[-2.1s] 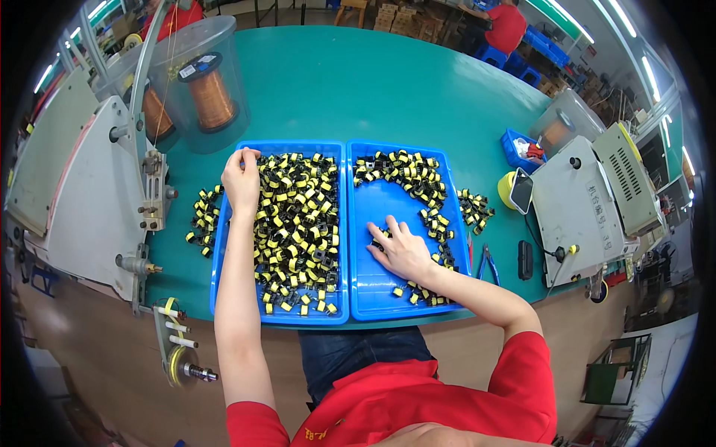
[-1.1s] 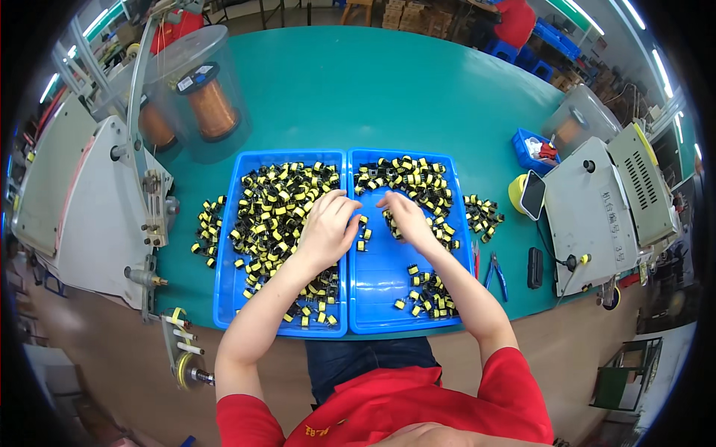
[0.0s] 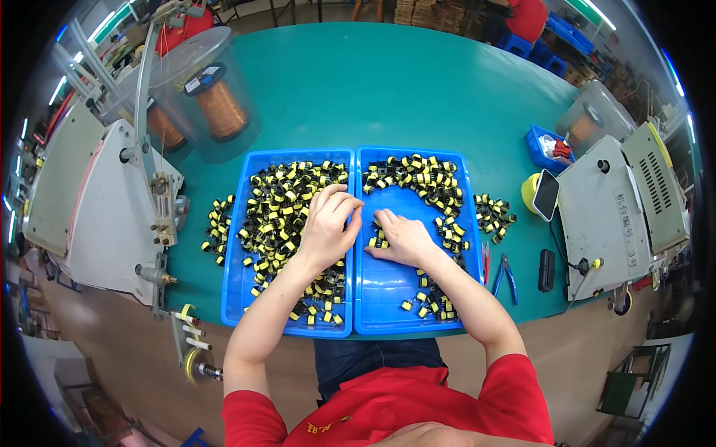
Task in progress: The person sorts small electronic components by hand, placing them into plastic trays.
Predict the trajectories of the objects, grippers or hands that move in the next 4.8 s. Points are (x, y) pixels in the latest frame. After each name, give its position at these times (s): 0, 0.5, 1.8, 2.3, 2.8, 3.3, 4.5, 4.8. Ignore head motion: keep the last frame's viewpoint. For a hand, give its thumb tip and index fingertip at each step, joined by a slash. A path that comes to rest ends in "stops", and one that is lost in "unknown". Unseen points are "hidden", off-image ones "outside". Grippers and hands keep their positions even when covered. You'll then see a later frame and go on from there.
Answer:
handful of yellow and black components: (381, 235) (393, 237) (395, 239) (388, 245) (388, 240) (398, 234) stops
left hand: (356, 212)/(359, 205) (371, 230)/(379, 207) (357, 209)/(371, 202) (362, 214)/(367, 210) (375, 224)/(370, 204) (356, 203)/(368, 206) (362, 207)/(366, 221) (374, 223)/(369, 223)
right hand: (367, 250)/(381, 217) (387, 205)/(380, 220) (401, 207)/(385, 229) (376, 227)/(373, 222) (379, 225)/(370, 212) (402, 207)/(380, 201) (391, 211)/(380, 204) (391, 210)/(378, 205)

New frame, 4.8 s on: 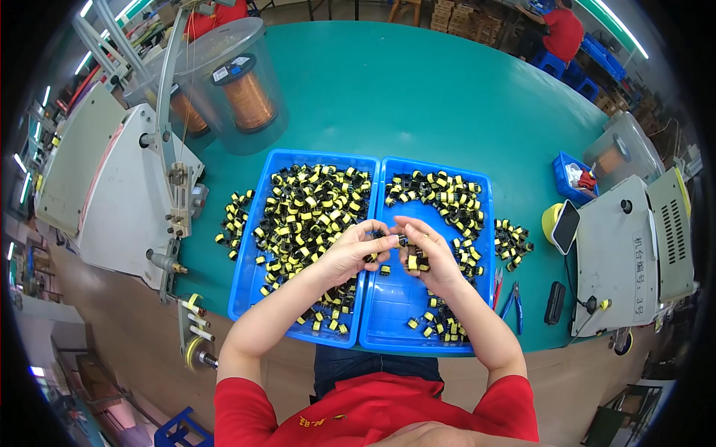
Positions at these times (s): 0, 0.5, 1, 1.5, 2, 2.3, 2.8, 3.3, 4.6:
handful of yellow and black components: (411, 251) (404, 241) (414, 246) (412, 249) (410, 247) (410, 247) (412, 249) (413, 251) (367, 227)
left hand: (393, 238)/(388, 236) (377, 218)/(392, 231) (381, 218)/(383, 230) (396, 242)/(397, 236) (377, 216)/(386, 226) (368, 208)/(384, 224) (367, 207)/(372, 233) (371, 212)/(378, 236) (379, 222)/(373, 214)
right hand: (412, 227)/(400, 219) (418, 229)/(407, 224) (415, 223)/(402, 223) (415, 225)/(398, 224) (417, 230)/(403, 231) (416, 230)/(400, 231) (415, 228)/(400, 232) (415, 231)/(397, 225) (385, 276)/(390, 261)

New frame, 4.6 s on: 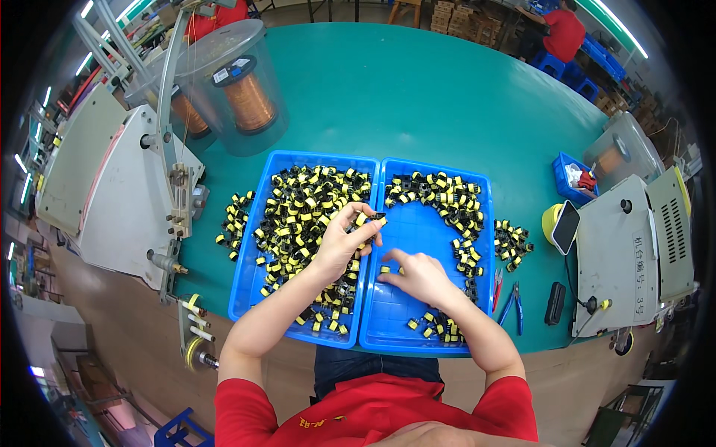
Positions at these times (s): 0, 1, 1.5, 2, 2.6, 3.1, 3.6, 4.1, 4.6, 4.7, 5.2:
handful of yellow and black components: (367, 227) (393, 237) (390, 238) (387, 244) (427, 236) (414, 232) (400, 217) (404, 209) (415, 221) (412, 235) (398, 250)
left hand: (379, 222)/(373, 214) (392, 239)/(391, 227) (394, 241)/(389, 225) (382, 226)/(391, 232) (314, 164)/(315, 160) (275, 260)/(262, 252) (267, 267)/(262, 266) (268, 266)/(265, 267) (276, 268)/(273, 268) (276, 269)/(270, 266) (398, 257)/(375, 235)
right hand: (385, 276)/(390, 261) (407, 228)/(401, 245) (420, 225)/(406, 229) (424, 217)/(400, 230) (424, 209)/(413, 202) (405, 212)/(400, 208) (386, 220)/(387, 204) (392, 210)/(400, 198) (399, 215)/(406, 204) (399, 219)/(402, 211) (383, 242)/(382, 225)

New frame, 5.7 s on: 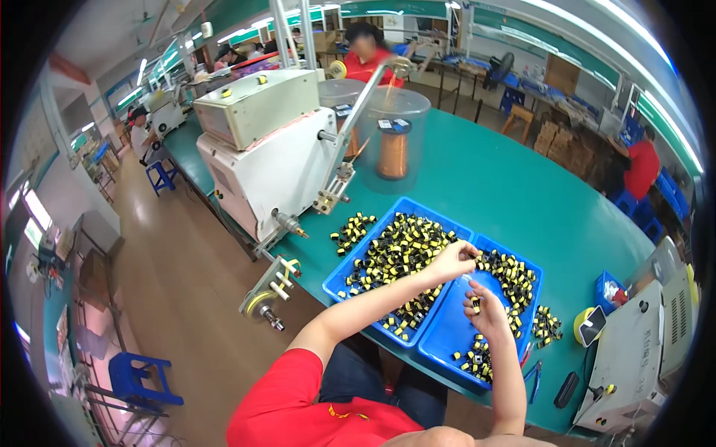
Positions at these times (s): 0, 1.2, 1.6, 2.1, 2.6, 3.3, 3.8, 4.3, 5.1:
handful of yellow and black components: (474, 304) (475, 283) (475, 284) (471, 297) (467, 291) (463, 281) hidden hidden hidden
handful of yellow and black components: hidden hidden hidden hidden hidden (517, 301) (517, 301) (513, 313) (493, 311)
left hand: (474, 262)/(477, 253) (471, 275)/(477, 276) (471, 277)/(478, 277) (474, 289)/(479, 291) (470, 281)/(477, 289) (472, 287)/(475, 277) (441, 305)/(438, 314) (451, 304)/(462, 308) (471, 289)/(472, 295)
right hand: (475, 287)/(471, 278) (474, 291)/(484, 272) (474, 293)/(483, 276) (475, 297)/(488, 275) (472, 292)/(483, 275) (468, 296)/(478, 275) (497, 283)/(499, 273) (498, 319)/(514, 312) (483, 310)/(496, 309)

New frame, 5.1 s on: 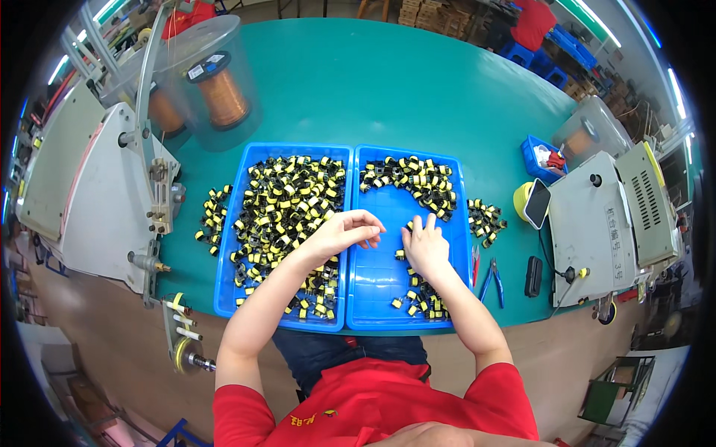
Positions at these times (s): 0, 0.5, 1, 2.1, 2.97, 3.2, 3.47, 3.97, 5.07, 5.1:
handful of yellow and black components: (416, 234) (382, 241) (380, 238) (403, 236) (397, 238) (397, 241) (387, 250) (398, 243) (404, 235) (404, 235)
left hand: (378, 230)/(382, 232) (369, 219)/(373, 220) (364, 213)/(368, 215) (378, 231)/(375, 213) (379, 231)/(378, 217) (362, 213)/(377, 206) (382, 238)/(380, 219) (359, 205)/(372, 208) (359, 204)/(374, 215) (358, 203)/(372, 216)
right hand: (404, 230)/(417, 222) (363, 254)/(373, 234) (362, 251)/(371, 233) (413, 200)/(383, 215) (407, 204)/(378, 211) (402, 206)/(378, 226) (389, 215)/(372, 243) (394, 213)/(376, 210) (401, 219)/(384, 209) (401, 220)/(383, 210)

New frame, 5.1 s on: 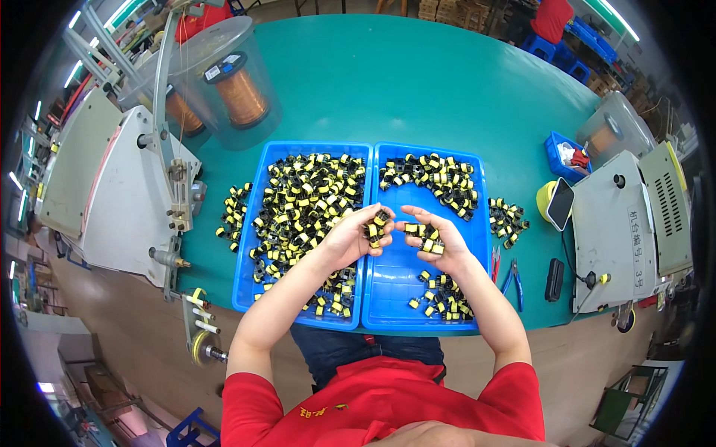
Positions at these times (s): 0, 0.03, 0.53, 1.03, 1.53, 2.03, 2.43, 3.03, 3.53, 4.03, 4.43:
left hand: (377, 203)/(392, 214) (377, 202)/(391, 215) (399, 225)/(400, 229) (391, 221)/(399, 215) (403, 235)/(402, 227) (393, 224)/(395, 217) (400, 233)/(395, 218) (333, 243)/(337, 240) (400, 247)/(399, 226) (402, 248)/(401, 227) (382, 215)/(394, 210)
right hand: (420, 218)/(403, 208) (420, 219)/(403, 208) (410, 235)/(395, 204) (427, 213)/(410, 209) (420, 210)/(398, 216) (426, 205)/(399, 208) (422, 209)/(396, 202) (421, 215)/(404, 220) (417, 216)/(392, 217) (412, 220)/(389, 221) (414, 218)/(400, 215)

